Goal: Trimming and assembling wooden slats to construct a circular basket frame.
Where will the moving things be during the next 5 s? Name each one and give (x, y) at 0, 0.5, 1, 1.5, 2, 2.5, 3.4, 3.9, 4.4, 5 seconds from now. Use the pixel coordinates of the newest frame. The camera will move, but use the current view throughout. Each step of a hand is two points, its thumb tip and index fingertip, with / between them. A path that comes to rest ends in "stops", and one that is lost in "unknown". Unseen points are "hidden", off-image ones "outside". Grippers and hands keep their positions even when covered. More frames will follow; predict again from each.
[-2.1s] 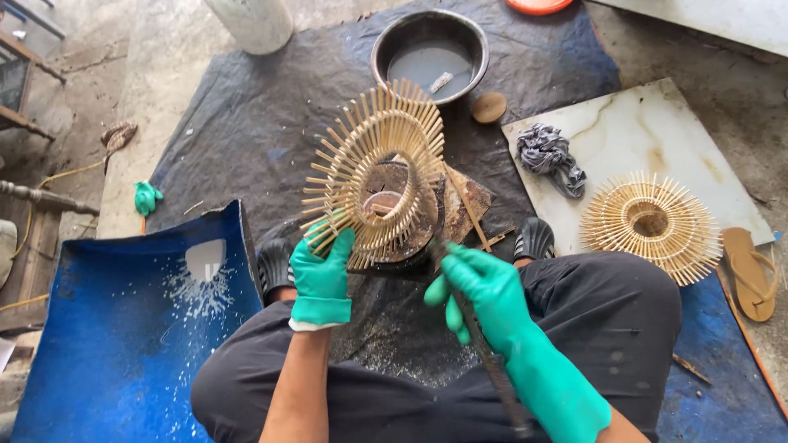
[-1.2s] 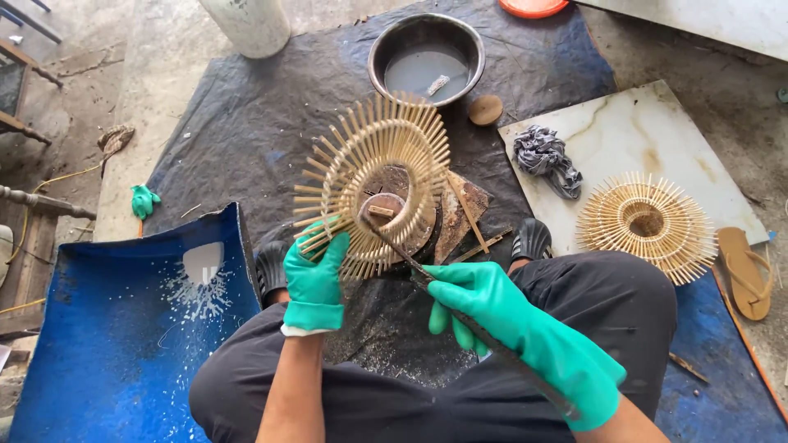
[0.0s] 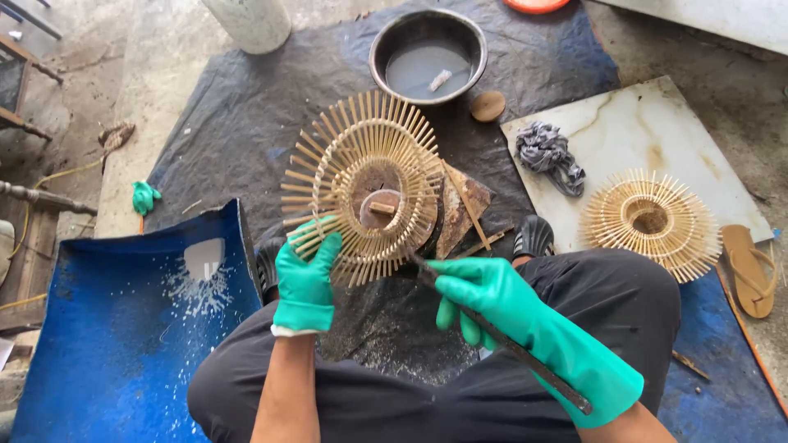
circular slatted basket frame: (364, 187) (379, 188) (370, 229) (359, 223) (366, 227) stops
long dark metal blade: (492, 330) (487, 227) (438, 210) (434, 211) (438, 218) (468, 231) (466, 287) stops
left hand: (336, 234)/(328, 218) (344, 239)/(346, 219) (356, 273)/(320, 239) (341, 241)/(320, 212) (381, 240)/(366, 215) (382, 248)/(361, 213) (381, 243)/(356, 213) (379, 247)/(360, 212) (366, 240)/(371, 217) (387, 238)/(361, 214)
right hand: (444, 282)/(426, 267) (484, 193)/(456, 207) (425, 235)/(434, 238) (422, 233)/(430, 235) (423, 237)/(434, 243) (467, 210)/(460, 213) (454, 265)/(449, 262) (458, 262)/(457, 256) (454, 257)/(455, 248) (459, 263)/(458, 259)

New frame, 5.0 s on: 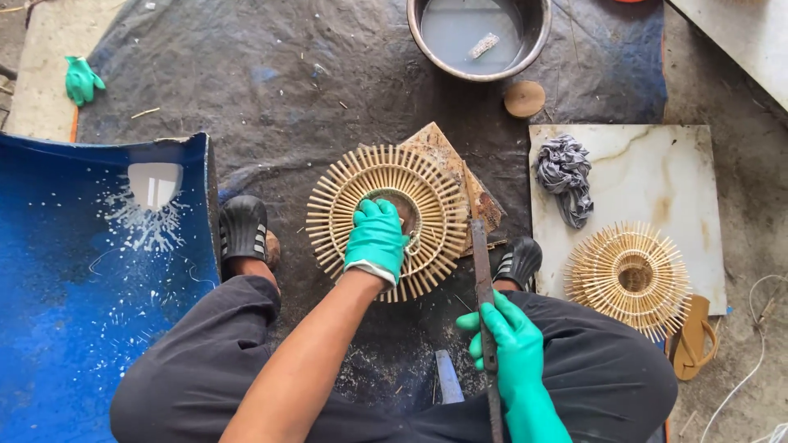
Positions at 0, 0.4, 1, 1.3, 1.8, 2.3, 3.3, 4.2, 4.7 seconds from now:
long dark metal blade: (488, 327) (470, 338) (478, 328) (477, 319) (601, 309) (516, 328) (494, 317) (484, 331) (483, 334)
left hand: (405, 239)/(382, 205) (408, 238)/(379, 205) (402, 239)/(385, 196) (404, 237)/(384, 195) (397, 229)/(388, 194) (397, 218)/(403, 192) (400, 225)/(405, 192) (411, 230)/(402, 195) (406, 232)/(406, 207)
right hand: (488, 307)/(484, 293) (467, 317)/(461, 302) (478, 310)/(476, 292) (476, 293)/(471, 278) (571, 311)/(570, 265) (461, 292)/(459, 273) (496, 289)/(496, 263) (483, 308)/(479, 289) (485, 306)/(483, 285)

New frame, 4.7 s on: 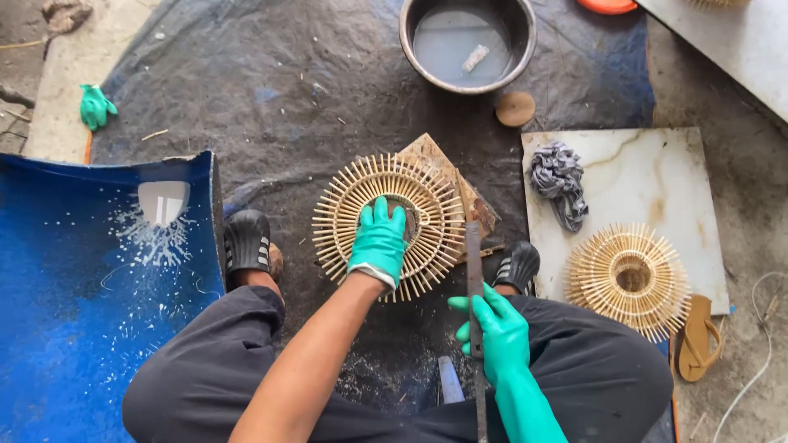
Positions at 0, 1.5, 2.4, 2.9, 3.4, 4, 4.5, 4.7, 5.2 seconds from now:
long dark metal blade: (477, 327) (524, 306) (524, 302) (529, 311) (534, 314) (528, 315) (532, 307) (527, 300) (494, 314)
left hand: (399, 235)/(398, 211) (377, 241)/(393, 212) (391, 230)/(397, 207) (402, 235)/(402, 206) (400, 252)/(389, 209) (395, 252)/(379, 210) (382, 247)/(390, 210) (387, 251)/(377, 205) (389, 238)/(386, 202)
right hand: (477, 300)/(475, 280) (462, 282)/(454, 264) (462, 280)/(460, 262) (472, 287)/(468, 264) (474, 285)/(471, 265) (469, 293)/(464, 269) (471, 287)/(464, 266) (465, 282)/(460, 261) (501, 255)/(478, 254)

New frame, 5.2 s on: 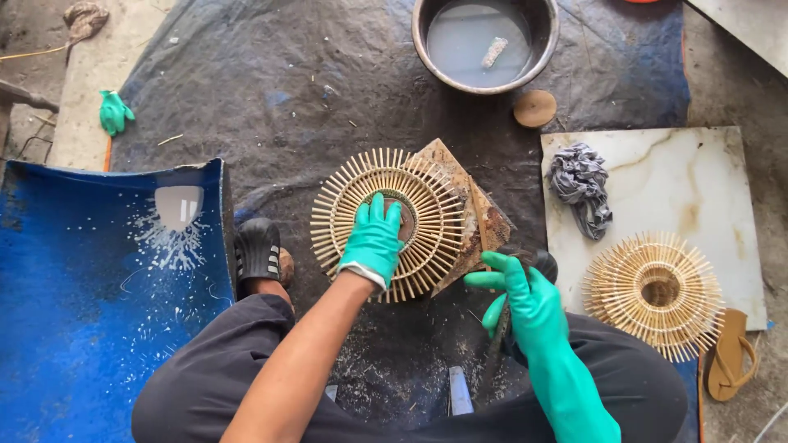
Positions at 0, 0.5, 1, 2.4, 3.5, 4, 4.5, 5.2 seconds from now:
long dark metal blade: (502, 322) (488, 324) (516, 269) (494, 213) (503, 219) (517, 213) (499, 212) (494, 211)
thin wooden stick: (478, 221) (478, 221) (478, 221) (457, 233) (501, 229) (515, 229) (502, 228) (501, 228)
left hand: (398, 238)/(396, 201) (393, 232)/(403, 205) (385, 247)/(374, 216) (410, 238)/(416, 238) (408, 246)/(389, 208) (398, 248)/(388, 210) (403, 253)/(393, 215) (400, 255)/(395, 217)
right hand: (511, 261)/(488, 258) (473, 291)/(468, 285) (504, 259)/(507, 255) (478, 230)/(484, 241) (486, 227)/(515, 213) (497, 225)/(525, 214) (483, 227)/(502, 226) (481, 225)/(511, 212)

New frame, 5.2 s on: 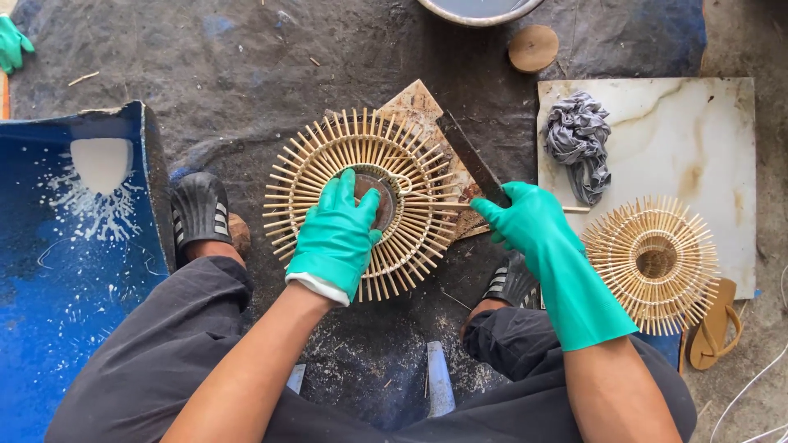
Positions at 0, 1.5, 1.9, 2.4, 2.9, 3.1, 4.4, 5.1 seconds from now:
long dark metal blade: (489, 187) (491, 182) (492, 187) (573, 188) (560, 139) (512, 175) (485, 300) (494, 295)
thin wooden stick: (495, 207) (421, 189) (361, 188) (327, 202) hidden (369, 179) (365, 288) (367, 332)
left hand: (378, 238)/(372, 193) (372, 238)/(349, 177) (369, 236)/(352, 177) (371, 232)/(355, 178) (366, 231)/(362, 178) (375, 227)/(349, 175) (361, 229)/(373, 182) (361, 225)/(378, 186)
right hand: (473, 205)/(506, 187) (461, 204)/(486, 207) (460, 204)/(487, 209) (461, 191)/(464, 185) (482, 181)/(487, 183) (476, 193)/(496, 201) (471, 271)/(452, 261) (479, 271)/(468, 252)

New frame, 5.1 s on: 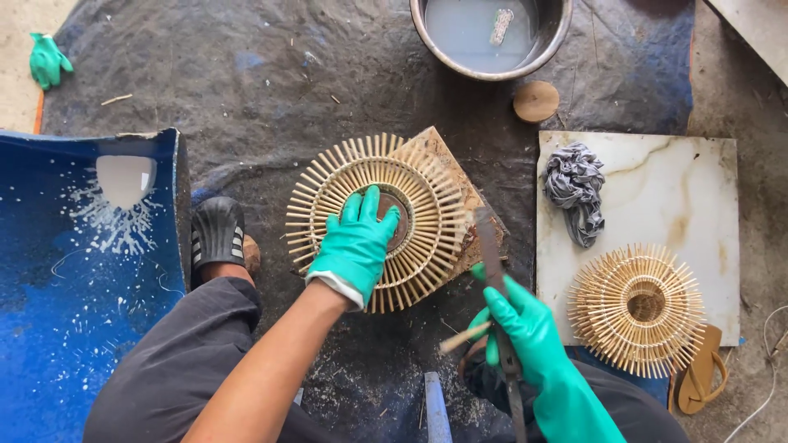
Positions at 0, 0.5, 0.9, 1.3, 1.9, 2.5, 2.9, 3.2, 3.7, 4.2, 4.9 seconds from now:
circular slatted basket frame: (378, 221) (383, 227) (382, 226) (384, 227) (388, 230) (387, 236) (396, 237) (386, 235) (378, 241) (373, 236) (382, 232)
long dark metal blade: (502, 320) (538, 231) (521, 241) (531, 243) (565, 229) (542, 254) (518, 225) (471, 223) (465, 206) stops
thin wooden stick: (465, 337) hidden hidden hidden (582, 233) (578, 267) (489, 234) (455, 226) stops
left hand: (375, 245)/(394, 209) (394, 253)/(385, 203) (390, 256)/(389, 205) (395, 259)/(385, 200) (388, 256)/(388, 208) (386, 256)/(383, 211) (348, 250)/(339, 224) (334, 225)/(333, 210) (345, 235)/(334, 223) (341, 214)/(338, 199) (327, 238)/(327, 216)
right hand: (489, 295)/(477, 277) (496, 232)/(551, 201) (486, 235)/(532, 198) (497, 232)/(539, 198) (519, 227)/(575, 193) (522, 224)/(541, 213) (493, 229)/(530, 213) (476, 241)/(487, 217) (383, 211)/(413, 222) (395, 208)/(412, 228) (495, 151)/(488, 170)

